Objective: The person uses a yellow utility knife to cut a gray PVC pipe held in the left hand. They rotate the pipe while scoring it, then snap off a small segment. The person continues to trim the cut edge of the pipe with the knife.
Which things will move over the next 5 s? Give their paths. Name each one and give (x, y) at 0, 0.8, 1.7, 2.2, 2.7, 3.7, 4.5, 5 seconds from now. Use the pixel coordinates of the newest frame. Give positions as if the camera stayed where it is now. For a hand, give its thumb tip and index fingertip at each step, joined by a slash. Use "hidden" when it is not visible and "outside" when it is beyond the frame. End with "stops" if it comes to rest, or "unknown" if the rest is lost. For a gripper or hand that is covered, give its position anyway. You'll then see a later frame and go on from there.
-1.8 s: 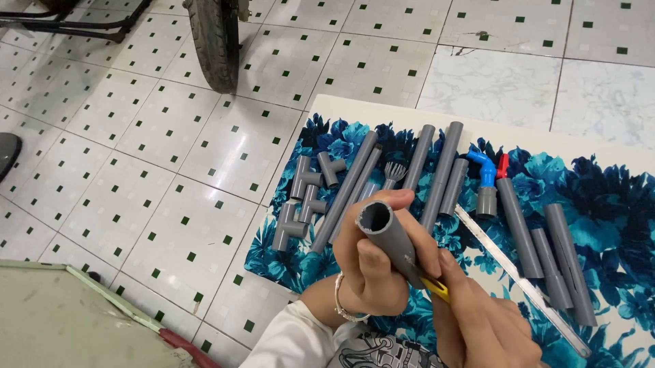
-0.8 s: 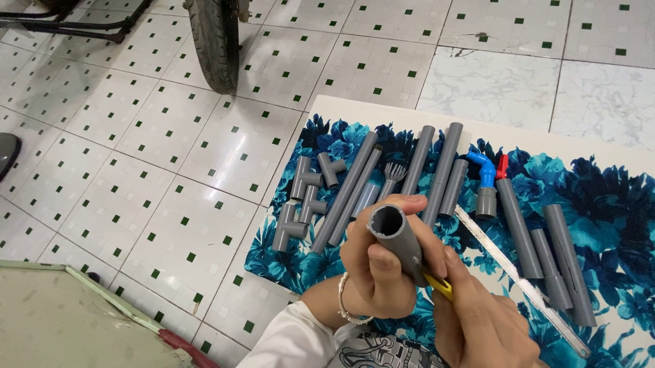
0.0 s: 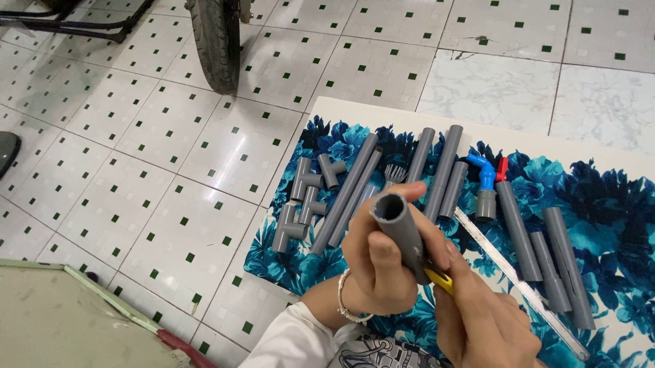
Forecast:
left hand: (380, 236)/(421, 195) (375, 235)/(414, 189) (366, 239)/(407, 199) (364, 246)/(406, 204) (382, 243)/(419, 206) (365, 240)/(408, 201) (369, 249)/(410, 211) (367, 256)/(406, 213)

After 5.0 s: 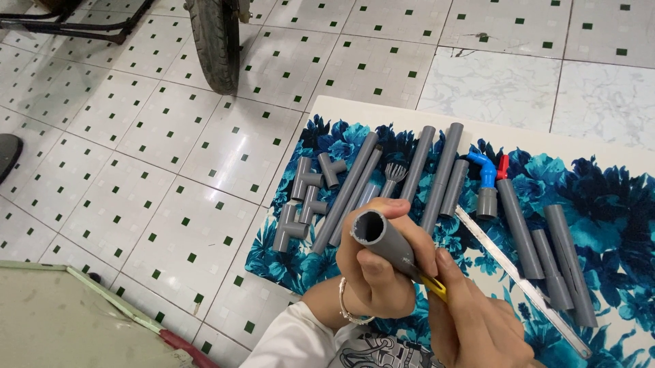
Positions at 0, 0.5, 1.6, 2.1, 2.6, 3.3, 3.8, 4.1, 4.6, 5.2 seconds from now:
short gray PVC pipe with rough rim: (392, 246) (407, 246) (404, 234) (395, 236) (394, 240) (388, 243) (396, 244) stops
yellow utility knife: (436, 288) (445, 287) (462, 284) (443, 288) (443, 291) (437, 290) stops
left hand: (364, 257)/(403, 214) (383, 256)/(422, 216) (370, 206)/(429, 178) (366, 219)/(417, 203) (365, 229)/(415, 210) (358, 242)/(406, 216) (369, 248)/(411, 223) (369, 241)/(414, 214) (363, 235)/(415, 208) (368, 234)/(419, 209)
right hand: (425, 291)/(442, 251) (438, 289)/(452, 249) (448, 294)/(468, 234) (439, 296)/(449, 253) (444, 296)/(445, 254) (438, 299)/(442, 251) (437, 295)/(450, 255) stops

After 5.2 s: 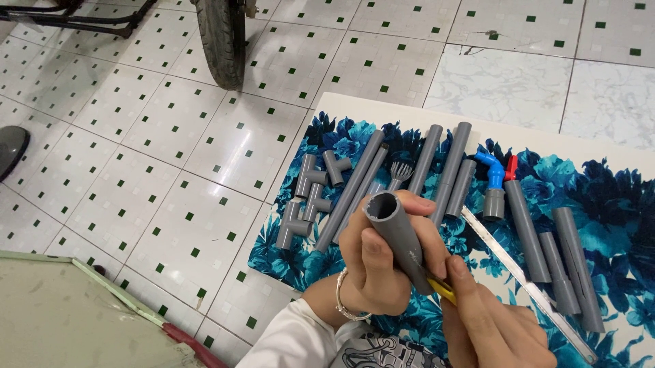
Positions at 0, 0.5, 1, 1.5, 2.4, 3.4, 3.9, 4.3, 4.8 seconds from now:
left hand: (374, 236)/(427, 210) (370, 235)/(425, 210) (367, 235)/(418, 208) (366, 241)/(418, 215) (366, 240)/(418, 215) (367, 247)/(416, 221) (362, 251)/(412, 222) (368, 250)/(414, 224) (367, 243)/(415, 217)
right hand: (444, 296)/(457, 254) (444, 297)/(455, 256) (443, 298)/(450, 256) (443, 296)/(449, 257) (443, 298)/(448, 257) (443, 299)/(449, 258) (434, 298)/(449, 257) stops

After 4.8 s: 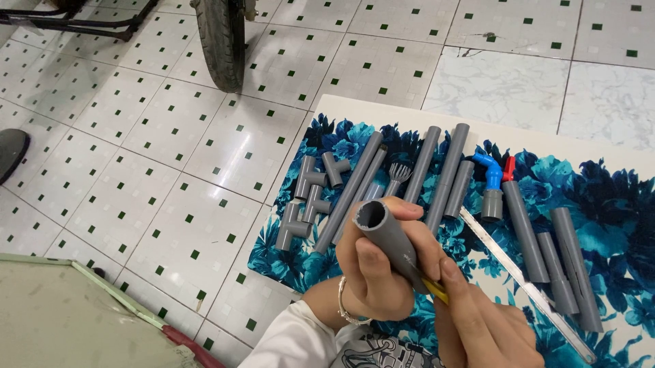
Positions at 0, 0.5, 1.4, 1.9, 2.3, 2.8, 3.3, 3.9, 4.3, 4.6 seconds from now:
short gray PVC pipe with rough rim: (394, 244) (395, 248) (399, 245) (406, 244) (409, 244) (403, 244) (401, 243) (396, 242) (393, 243) (389, 242)
left hand: (365, 244)/(413, 217) (369, 251)/(412, 224) (373, 248)/(419, 221) (381, 245)/(429, 220) (384, 243)/(432, 221) (378, 243)/(428, 219) (376, 239)/(429, 215) (368, 236)/(422, 214) (364, 235)/(418, 216) (358, 234)/(413, 218)

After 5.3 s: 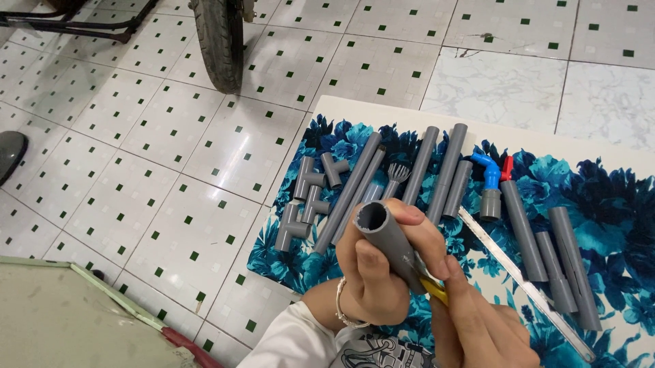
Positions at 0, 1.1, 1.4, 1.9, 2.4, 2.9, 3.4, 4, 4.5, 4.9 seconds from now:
short gray PVC pipe with rough rim: (394, 245) (392, 243) (389, 245) (399, 249) (396, 247) (403, 245) (404, 245) (410, 241) (391, 255) (391, 280)
yellow utility knife: (435, 292) (434, 291) (432, 291) (438, 293) (435, 292) (438, 290) (438, 289) (443, 282) (542, 260) (561, 244)
left hand: (364, 245)/(416, 221) (358, 240)/(415, 216) (357, 245)/(411, 222) (370, 250)/(421, 227) (365, 247)/(418, 222) (373, 244)/(427, 217) (376, 243)/(429, 219) (382, 235)/(435, 210) (351, 237)/(409, 215) (358, 256)/(403, 230)
right hand: (429, 298)/(452, 259) (433, 298)/(451, 253) (431, 297)/(448, 254) (434, 301)/(453, 260) (434, 301)/(448, 255) (434, 296)/(451, 259) (435, 300)/(450, 258) (440, 289)/(449, 252) (520, 256)/(556, 215) (535, 240)/(536, 224)

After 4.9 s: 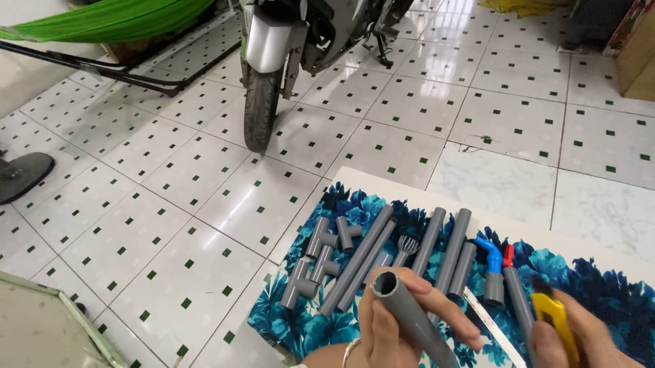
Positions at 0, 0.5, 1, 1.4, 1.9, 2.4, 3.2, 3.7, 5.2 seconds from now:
short gray PVC pipe with rough rim: (412, 320) (436, 285) (442, 289) (440, 287) (446, 290) (435, 284) (465, 294) (458, 280) (403, 257)
yellow utility knife: (554, 322) (514, 349) (477, 347) (467, 339) (465, 339) (503, 333) (505, 332) (594, 310) (461, 363)
left hand: (387, 295)/(423, 280) (421, 271)/(450, 235) (424, 277)/(460, 246) (424, 282)/(458, 253) (428, 284)/(464, 254) (418, 273)/(437, 231) (410, 288)/(473, 243) (463, 288)/(465, 236) (388, 238)/(415, 206)
right hand: (530, 315)/(530, 301) (492, 345)/(497, 304) (469, 349)/(475, 302) (468, 346)/(473, 297) (463, 343)/(468, 296) (481, 354)/(523, 288) (491, 340)/(508, 299) (576, 319)/(568, 285) (501, 330)/(510, 323)

